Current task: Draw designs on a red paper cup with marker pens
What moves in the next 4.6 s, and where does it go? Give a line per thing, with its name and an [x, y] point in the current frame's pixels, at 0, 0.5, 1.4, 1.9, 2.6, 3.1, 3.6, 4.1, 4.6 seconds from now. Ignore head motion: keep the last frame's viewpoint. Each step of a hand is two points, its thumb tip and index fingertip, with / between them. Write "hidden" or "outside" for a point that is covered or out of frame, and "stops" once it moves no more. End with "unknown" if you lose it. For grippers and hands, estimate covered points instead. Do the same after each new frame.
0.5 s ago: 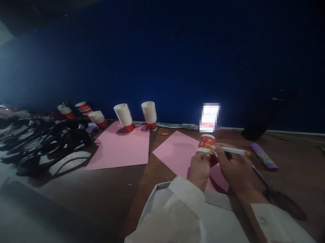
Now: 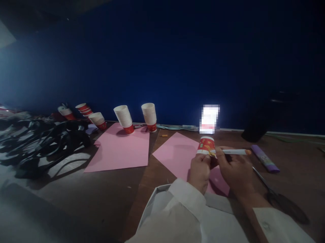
red patterned paper cup: [206, 146] [206, 146] [207, 146] [206, 145] [223, 148] [228, 149] [218, 147] [207, 143] [207, 144]
white marker pen with orange end: [233, 152] [232, 152] [232, 152] [232, 152] hidden hidden [244, 153] [240, 160] [240, 158]
right hand: [218, 149]/[216, 149] [217, 149]/[214, 151] [218, 148]/[216, 148] [218, 149]/[214, 153] [233, 140]/[224, 148] [241, 140]/[220, 142] [231, 141]/[220, 142] [225, 153]/[222, 145] [222, 153]/[218, 149]

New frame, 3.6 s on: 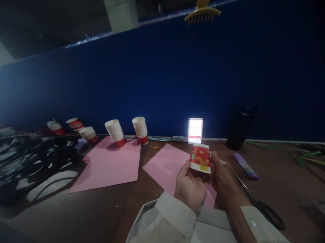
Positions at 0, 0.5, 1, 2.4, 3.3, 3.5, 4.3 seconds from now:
red patterned paper cup: [201, 158] [190, 154] [190, 155] [191, 156] [189, 155] stops
white marker pen with orange end: [222, 163] [217, 170] [217, 168] [214, 166] [211, 166] stops
left hand: [189, 159]/[197, 156] [183, 157]/[190, 152] stops
right hand: [210, 151]/[203, 152] [204, 163]/[203, 155] [202, 164]/[201, 160] [199, 163]/[200, 162] [197, 166]/[198, 165] stops

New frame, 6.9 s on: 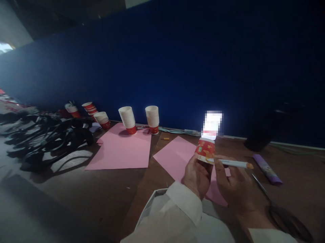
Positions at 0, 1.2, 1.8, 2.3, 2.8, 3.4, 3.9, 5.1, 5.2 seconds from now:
right hand: [216, 162]/[216, 160] [215, 160]/[215, 156] [216, 161]/[214, 158] [214, 162]/[213, 162] [214, 162]/[214, 161] [213, 161]/[214, 161] [214, 159]/[213, 154] [214, 163]/[211, 161] [212, 162]/[212, 160]

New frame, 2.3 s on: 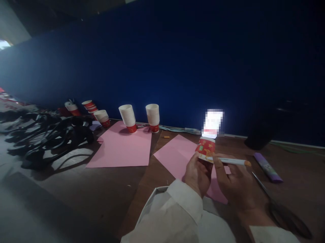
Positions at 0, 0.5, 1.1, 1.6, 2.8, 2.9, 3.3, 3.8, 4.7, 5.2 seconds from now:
right hand: [215, 161]/[214, 160] [215, 160]/[214, 159] [214, 160]/[215, 159] [215, 158]/[214, 153] [215, 161]/[212, 159] [213, 160]/[213, 158] [212, 160]/[213, 161] [213, 160]/[213, 157] stops

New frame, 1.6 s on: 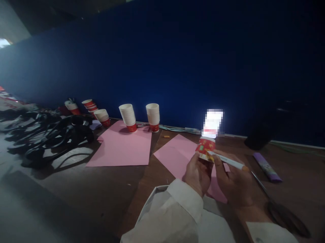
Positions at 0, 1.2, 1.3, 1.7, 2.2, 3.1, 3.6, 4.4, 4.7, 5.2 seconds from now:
right hand: [215, 157]/[214, 152] [214, 160]/[212, 158] [213, 160]/[213, 158] [212, 159]/[212, 161] [213, 160]/[213, 157] [214, 158]/[212, 154] [212, 159]/[212, 156] [211, 159]/[210, 155] [211, 157]/[212, 154] [214, 157]/[212, 153]

